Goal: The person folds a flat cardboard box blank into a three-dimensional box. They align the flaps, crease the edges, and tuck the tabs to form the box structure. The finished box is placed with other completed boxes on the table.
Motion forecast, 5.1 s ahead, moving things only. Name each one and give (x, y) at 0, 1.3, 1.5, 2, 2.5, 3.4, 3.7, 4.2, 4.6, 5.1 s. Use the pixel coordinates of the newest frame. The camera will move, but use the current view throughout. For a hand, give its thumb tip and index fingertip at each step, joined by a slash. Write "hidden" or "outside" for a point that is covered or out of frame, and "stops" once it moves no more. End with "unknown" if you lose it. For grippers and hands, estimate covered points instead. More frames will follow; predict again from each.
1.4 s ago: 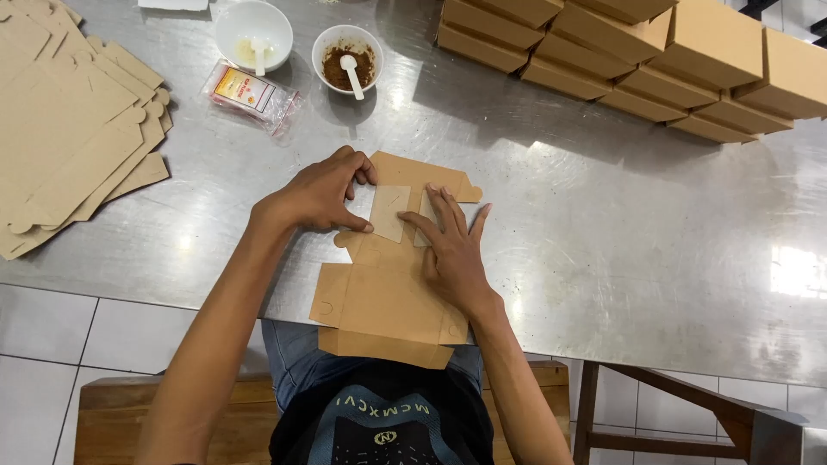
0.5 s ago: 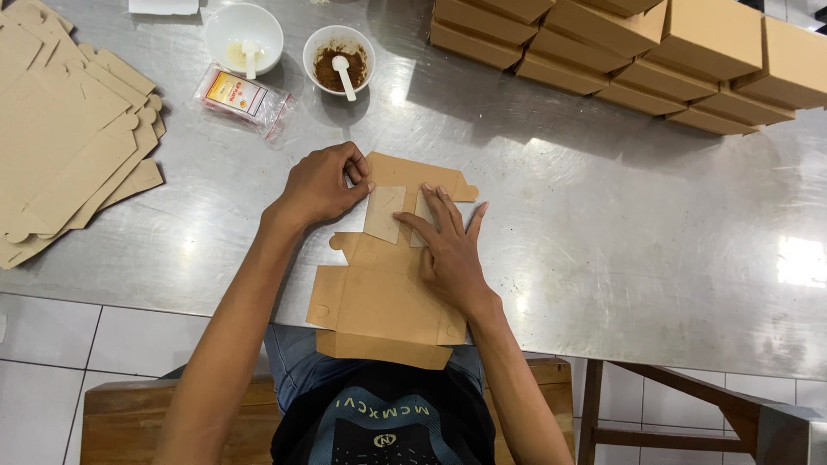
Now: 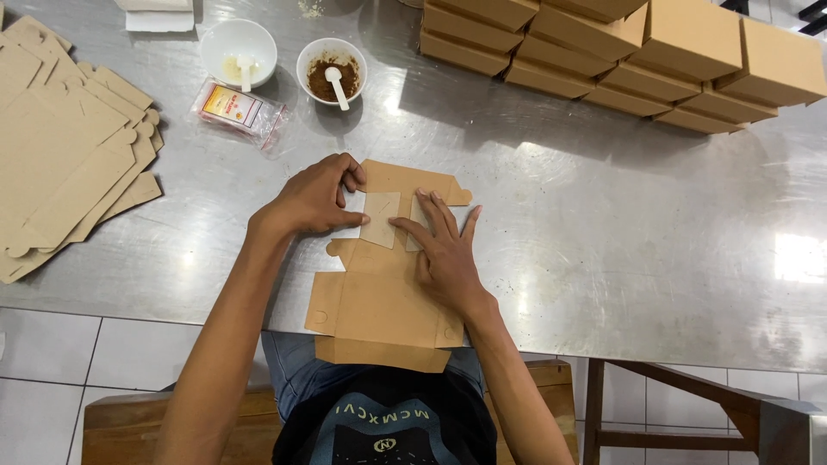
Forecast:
flat brown cardboard box blank: (386, 267) (387, 268) (387, 269) (390, 277) (383, 272) (366, 259) (368, 260) (359, 254) stops
left hand: (362, 223)/(360, 186) (362, 197)/(358, 181) (361, 204)/(357, 182) (371, 265)/(363, 208) (349, 209)/(359, 202) (431, 348)/(423, 304) (414, 323)/(423, 243) (432, 324)/(424, 234) (429, 307)/(432, 241) (426, 307)/(428, 242)
right hand: (430, 247)/(391, 221) (431, 248)/(392, 220) (431, 249)/(391, 221) (426, 252)/(405, 212) (447, 233)/(450, 185) (477, 245)/(455, 235) (482, 247)/(462, 236) (422, 280)/(430, 240) (425, 303)/(454, 235) (430, 275)/(466, 210)

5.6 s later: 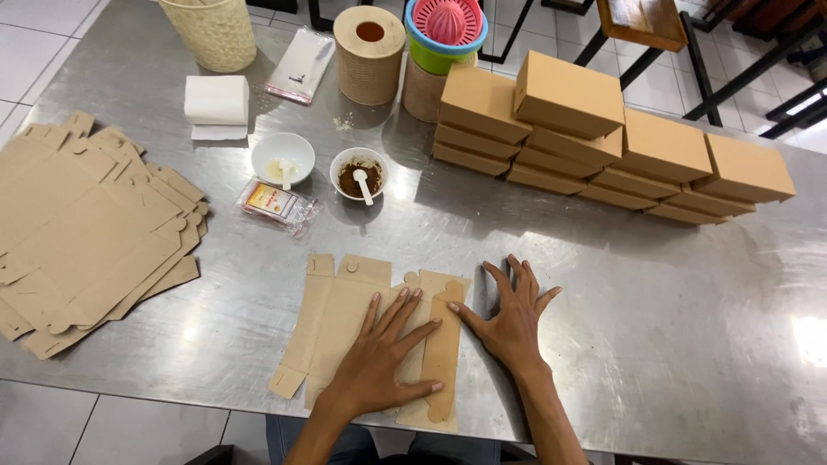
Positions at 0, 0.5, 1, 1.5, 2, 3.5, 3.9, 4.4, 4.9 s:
left hand: (441, 386)/(441, 320) (439, 363)/(443, 320) (432, 355)/(442, 320) (438, 353)/(440, 324) stops
right hand: (453, 308)/(483, 266) (449, 358)/(479, 310) (446, 372)/(478, 313) (455, 316)/(485, 268) (452, 336)/(482, 286) (456, 311)/(483, 264) (455, 341)/(481, 287) (448, 386)/(471, 316) (453, 342)/(475, 285)

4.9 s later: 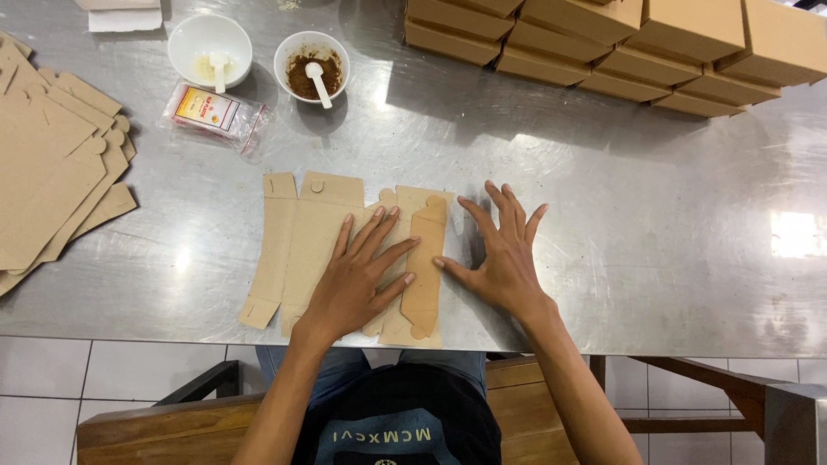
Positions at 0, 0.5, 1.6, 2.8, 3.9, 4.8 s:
left hand: (417, 274)/(419, 242) (419, 274)/(419, 243) (417, 275)/(418, 243) (415, 274)/(417, 243) (312, 260)/(269, 200) (237, 277)/(207, 242)
right hand: (435, 263)/(458, 200) (438, 231)/(462, 180) (430, 290)/(454, 227) (435, 271)/(460, 215) (446, 250)/(466, 219) (498, 247)/(503, 252)

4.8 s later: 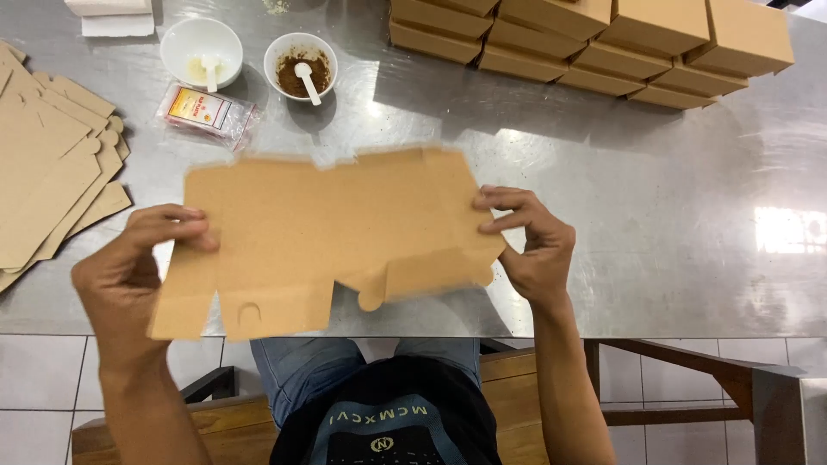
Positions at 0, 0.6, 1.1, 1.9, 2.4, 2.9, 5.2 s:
left hand: (229, 261)/(199, 226) (360, 265)/(369, 221) (404, 272)/(400, 204) (380, 266)/(381, 222) (377, 266)/(381, 223) (375, 264)/(381, 223) outside
right hand: (481, 228)/(485, 231) (449, 259)/(430, 253) (427, 262)/(411, 212) (400, 236)/(437, 167) (403, 197)/(439, 138) (404, 222)/(437, 162) (413, 211)/(411, 195)

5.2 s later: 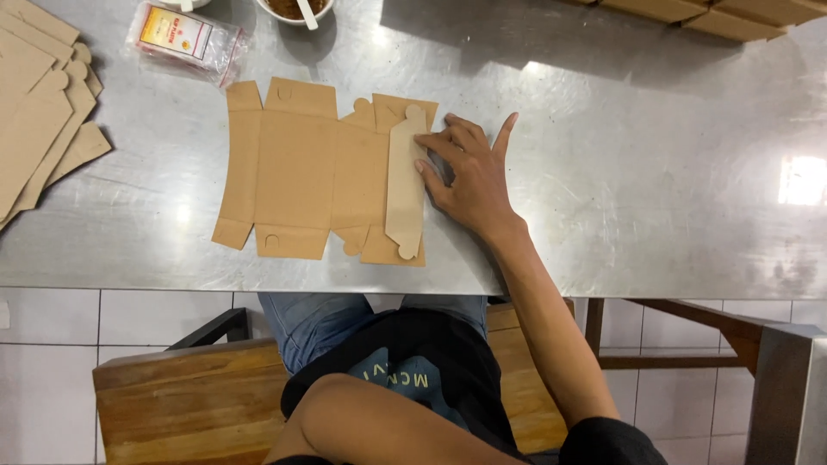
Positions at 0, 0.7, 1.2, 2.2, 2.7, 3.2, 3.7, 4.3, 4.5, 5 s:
flat brown cardboard box blank: (326, 173) (330, 170) (324, 172) (325, 174) (325, 176) (320, 187) (318, 180) (320, 182) (327, 194) (279, 215)
left hand: outside (494, 340)/(513, 312) unknown
right hand: (419, 161)/(417, 142) (419, 179)/(418, 145) (406, 217)/(416, 144) (418, 156)/(424, 115) (418, 180)/(434, 121) (410, 231)/(434, 153) (413, 179)/(432, 111) (425, 206)/(409, 201) (441, 202)/(436, 203) (429, 195)/(431, 184)

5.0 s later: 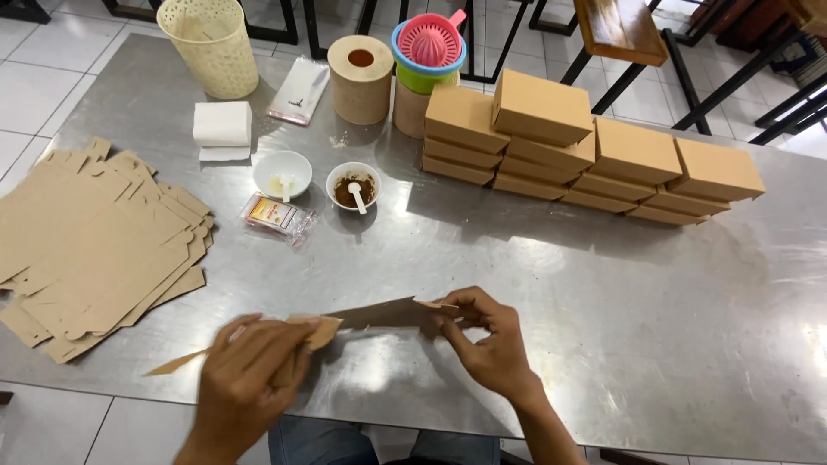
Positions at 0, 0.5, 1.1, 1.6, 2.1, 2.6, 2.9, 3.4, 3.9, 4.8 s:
left hand: (309, 342)/(317, 325) (380, 329)/(383, 297) (403, 354)/(406, 298) (413, 355)/(421, 319) (422, 358)/(421, 319) stops
right hand: (437, 318)/(439, 310) (417, 343)/(422, 328) (441, 320)/(444, 291) (438, 314)/(437, 300) (426, 312)/(441, 234) (407, 310)/(421, 233) (418, 312)/(432, 237) (434, 312)/(450, 246) (418, 309)/(434, 252) (436, 310)/(451, 258)

